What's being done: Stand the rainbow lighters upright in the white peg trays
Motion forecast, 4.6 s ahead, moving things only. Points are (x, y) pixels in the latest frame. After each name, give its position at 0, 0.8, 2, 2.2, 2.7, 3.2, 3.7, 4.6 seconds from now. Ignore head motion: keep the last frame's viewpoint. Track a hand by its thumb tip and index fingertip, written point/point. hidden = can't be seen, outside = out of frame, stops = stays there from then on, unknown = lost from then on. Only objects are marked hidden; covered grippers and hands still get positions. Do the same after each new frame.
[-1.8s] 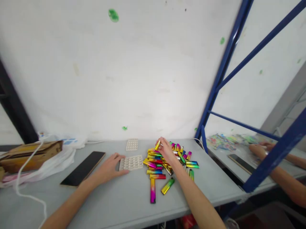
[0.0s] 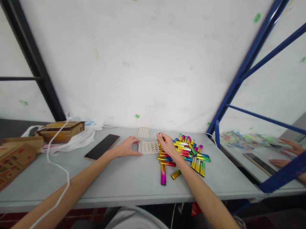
gold rainbow lighter: (161, 135) (145, 140) stops
magenta and gold lighter: (164, 174) (164, 174) (164, 174) (164, 174) (163, 172) (166, 131) (159, 131) (156, 136)
right hand: (157, 134)/(160, 142) (143, 139)/(146, 144) (143, 143)/(145, 142) (154, 140)/(154, 140) (163, 175)/(160, 168) (165, 130)/(166, 129) (158, 125)/(157, 128) (152, 132)/(155, 140)

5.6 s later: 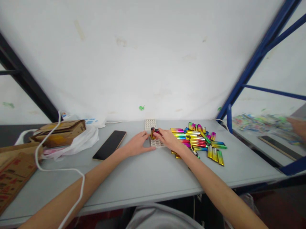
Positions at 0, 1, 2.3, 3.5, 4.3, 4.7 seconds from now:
red and gold lighter: (178, 156) (182, 156) (165, 133) (155, 134) (153, 138) (153, 137)
right hand: (154, 134)/(155, 136) (181, 158)/(180, 157) (162, 123)/(165, 136) (153, 135)/(153, 134) stops

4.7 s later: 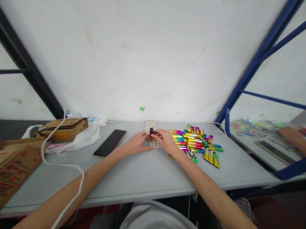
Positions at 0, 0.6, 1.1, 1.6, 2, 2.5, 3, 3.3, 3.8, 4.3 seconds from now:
green and gold lighter: (188, 165) (188, 165) (188, 165) (189, 157) (172, 134) (164, 128) (165, 133) (162, 131) (154, 138) (152, 139)
right hand: (151, 136)/(152, 135) (153, 137)/(157, 138) (183, 159)/(180, 154) (194, 160)/(188, 156) (175, 132)/(174, 128) (159, 126)/(160, 130) (160, 131)/(164, 138) (158, 130)/(160, 135) (153, 138)/(155, 142) (162, 133)/(163, 136)

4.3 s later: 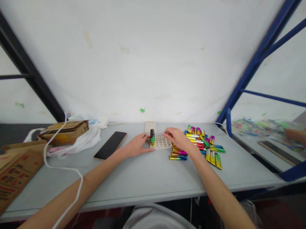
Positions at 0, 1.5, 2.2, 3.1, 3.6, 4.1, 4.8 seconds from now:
red and gold lighter: hidden (162, 134) (162, 134) (151, 142) (153, 146) stops
blue and gold lighter: hidden hidden hidden hidden hidden (179, 132) (169, 134)
right hand: (162, 135)/(163, 137) (160, 129)/(160, 137) (163, 127)/(158, 135) (151, 147)/(156, 150) (177, 132)/(174, 131) (177, 130)/(175, 130) (167, 131)/(167, 131)

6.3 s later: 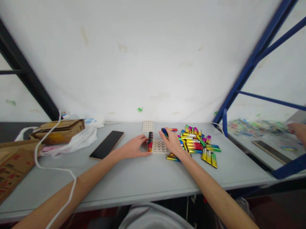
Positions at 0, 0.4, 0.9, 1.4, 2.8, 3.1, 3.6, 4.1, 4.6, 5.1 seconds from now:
blue and gold lighter: (165, 133) (158, 137) (155, 137) (155, 137) (155, 137) (155, 137) (155, 137) (155, 137) hidden hidden
magenta and gold lighter: hidden hidden hidden (173, 133) (170, 129) (169, 132) (164, 133) (157, 139) stops
right hand: (160, 132)/(161, 135) (157, 134)/(160, 140) (155, 141)/(156, 139) (173, 134)/(172, 134) (166, 125)/(167, 132) (165, 130)/(167, 137) (160, 132)/(161, 138) (156, 137)/(161, 142) (163, 131)/(164, 137) (170, 130)/(171, 129)

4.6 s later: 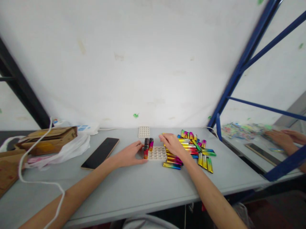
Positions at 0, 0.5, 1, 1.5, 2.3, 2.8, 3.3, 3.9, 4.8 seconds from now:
red and gold lighter: (167, 134) (166, 133) (166, 131) (164, 137) (161, 138) (154, 148) (152, 148) stops
right hand: (160, 137)/(161, 143) (167, 135)/(167, 135) (167, 127)/(164, 128) (159, 133)/(164, 142) (157, 138)/(160, 144) (151, 147)/(155, 149) (150, 148)/(156, 147) (171, 142)/(169, 140) (160, 135)/(159, 137)

